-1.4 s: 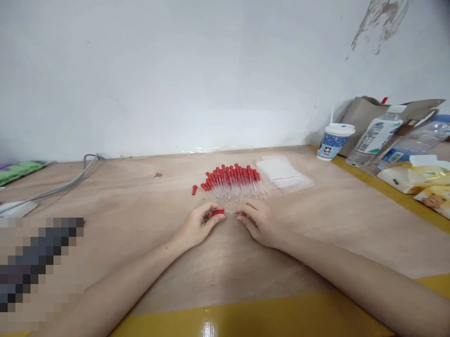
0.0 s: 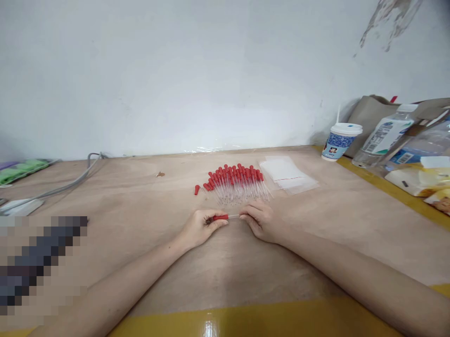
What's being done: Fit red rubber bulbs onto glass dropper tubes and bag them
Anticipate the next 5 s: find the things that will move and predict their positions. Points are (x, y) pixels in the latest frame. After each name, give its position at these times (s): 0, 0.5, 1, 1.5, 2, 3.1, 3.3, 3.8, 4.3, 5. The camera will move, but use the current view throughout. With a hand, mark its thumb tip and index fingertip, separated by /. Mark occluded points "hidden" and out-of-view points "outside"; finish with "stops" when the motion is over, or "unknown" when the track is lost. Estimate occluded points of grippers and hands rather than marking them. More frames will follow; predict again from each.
red rubber bulb: (221, 217) (220, 216) (231, 169) (226, 167) hidden hidden hidden hidden hidden hidden
glass dropper tube: (236, 217) (235, 216) (232, 183) hidden hidden hidden hidden hidden hidden hidden
red rubber bulb: (197, 189) (197, 189) (197, 189) (192, 191) (186, 193) (211, 206) (215, 206) (220, 212) stops
glass dropper tube: hidden hidden hidden hidden hidden (233, 201) (232, 204) (231, 212) stops
left hand: (227, 222)/(229, 219) (226, 220)/(229, 216) (198, 194)/(197, 187) (201, 196)/(202, 189) (191, 194)/(190, 194) (220, 208)/(220, 206) (220, 210)/(220, 208) (222, 214)/(227, 212) (225, 215)/(227, 212) (224, 219)/(226, 215)
right hand: (243, 215)/(240, 219) (239, 215)/(238, 220) (233, 179)/(236, 186) (219, 181)/(223, 185) unknown

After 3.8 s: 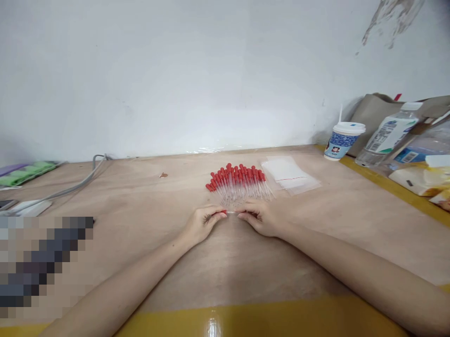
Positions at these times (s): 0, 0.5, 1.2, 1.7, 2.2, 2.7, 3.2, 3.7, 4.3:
red rubber bulb: (222, 213) (221, 213) (222, 214) (217, 209) (195, 182) (206, 184) (207, 183) (205, 186) (205, 186)
glass dropper tube: (233, 213) (234, 212) (235, 213) (230, 212) (206, 196) (213, 197) (207, 198) stops
clear zip bag: (290, 174) (290, 174) (290, 174) (290, 174) (290, 174) (290, 174) (287, 173) (287, 175) (289, 161)
left hand: (225, 214)/(229, 212) (227, 215)/(229, 212) (227, 219)/(228, 215) (226, 214)/(224, 207) (206, 182)/(197, 183) (207, 180)/(204, 180) (206, 182)/(205, 179) (203, 182)/(202, 180) (200, 180)/(199, 177)
right hand: (240, 214)/(233, 215) (242, 213)/(234, 210) (242, 213)/(240, 216) (236, 214)/(236, 218) (237, 224)/(230, 217) (237, 224)/(230, 219) (278, 171)/(286, 172) (277, 175)/(282, 177) (289, 156)/(287, 158)

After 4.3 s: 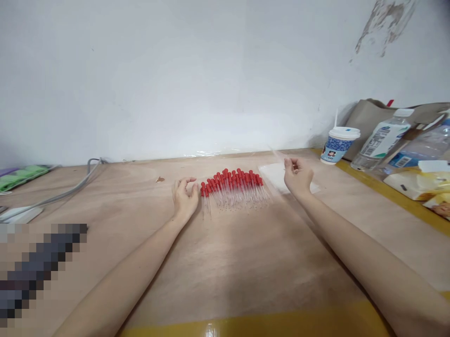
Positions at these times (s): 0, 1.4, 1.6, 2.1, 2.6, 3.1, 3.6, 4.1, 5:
red rubber bulb: (203, 190) (203, 190) (203, 190) (203, 190) (203, 190) (203, 190) (203, 190) (203, 190) (183, 184)
glass dropper tube: (203, 207) (203, 207) (203, 207) (203, 207) (203, 207) (203, 207) (203, 207) (203, 207) (191, 195)
clear zip bag: (287, 167) (256, 239) (257, 238) (257, 239) (257, 238) (250, 239) (245, 233) (242, 229) (243, 228)
left hand: (197, 185)/(197, 182) (222, 243)/(233, 235) (223, 245)/(235, 238) (224, 248)/(233, 240) (226, 251)/(238, 241) (225, 245)/(230, 228) (218, 238)/(227, 220) (212, 231)/(215, 211) (186, 177)/(184, 184)
right hand: (287, 161)/(284, 163) (244, 252)/(234, 223) (244, 252)/(235, 223) (249, 248)/(237, 220) (248, 251)/(236, 227) (259, 249)/(244, 223) (257, 242)/(243, 220) (256, 233)/(244, 217) (257, 232)/(245, 218)

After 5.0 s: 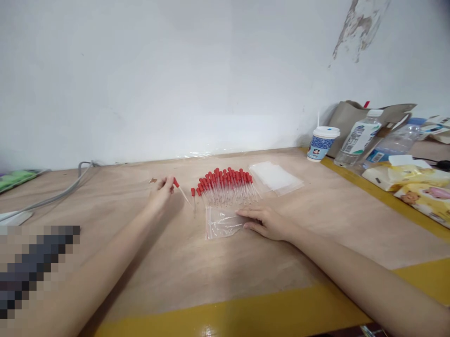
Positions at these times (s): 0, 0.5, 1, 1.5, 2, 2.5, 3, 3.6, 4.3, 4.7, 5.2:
red rubber bulb: (176, 183) (184, 210) (201, 221) (212, 231) (213, 228) (213, 228) (213, 228) (213, 228) hidden hidden hidden
glass dropper tube: (184, 194) (196, 215) (217, 223) (229, 230) (230, 228) (230, 228) (230, 228) (230, 228) hidden hidden hidden
clear zip bag: (231, 222) (232, 222) (229, 228) (229, 231) (231, 228) (228, 229) stops
glass dropper with red bulb: (194, 199) (194, 199) (194, 199) (194, 199) (194, 199) (194, 199) (187, 199) (191, 225) (224, 232) (223, 231) hidden
left hand: (178, 177)/(177, 184) (182, 206)/(179, 208) (201, 227)/(199, 222) (208, 233)/(204, 229) (208, 229)/(206, 221) (185, 195)/(179, 194) (185, 185)/(179, 185) (183, 213)/(180, 210) (209, 236)/(210, 235) (209, 238)/(212, 221) (192, 199)/(186, 199)
right hand: (246, 226)/(235, 213) (246, 226)/(235, 214) (245, 237)/(233, 217) (252, 243)/(239, 215) (256, 242)/(242, 218) stops

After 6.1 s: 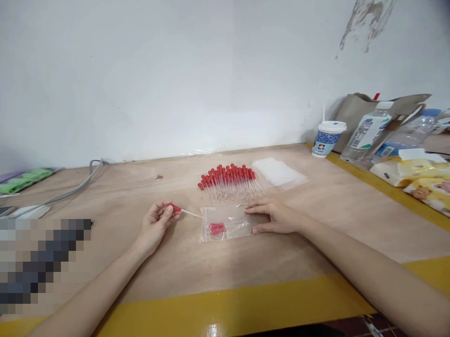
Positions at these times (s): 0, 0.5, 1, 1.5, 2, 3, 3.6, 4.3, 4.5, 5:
glass dropper with red bulb: (185, 212) (213, 219) (225, 217) (224, 218) hidden hidden hidden hidden hidden hidden
glass dropper with red bulb: hidden (204, 192) (204, 192) (204, 192) (204, 192) (179, 207) (193, 209) (213, 210) (217, 210) (219, 211)
left hand: (174, 207)/(171, 205) (201, 224)/(199, 220) (209, 220)/(213, 219) (209, 219)/(217, 217) (207, 217)/(212, 213) (166, 200)/(160, 197) (182, 206)/(179, 205) (205, 211)/(195, 206) (206, 209)/(199, 208) (207, 212)/(202, 211)

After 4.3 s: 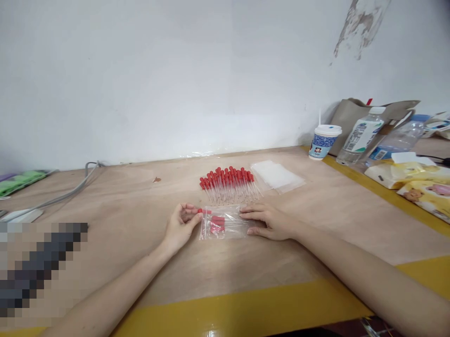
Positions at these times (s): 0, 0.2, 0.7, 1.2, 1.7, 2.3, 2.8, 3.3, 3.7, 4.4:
glass dropper with red bulb: (212, 213) (217, 213) (219, 214) (222, 219) hidden hidden hidden hidden hidden hidden
glass dropper with red bulb: hidden hidden hidden hidden hidden (202, 187) (183, 209) (198, 209) (213, 217) (221, 219)
left hand: (204, 214)/(195, 209) (206, 212)/(198, 211) (206, 215)/(202, 214) (211, 220)/(204, 210) (203, 214)/(201, 204) (204, 174)/(200, 180) (168, 196)/(164, 197) (186, 207)/(184, 204) (200, 219)/(200, 214) (204, 222)/(211, 210)

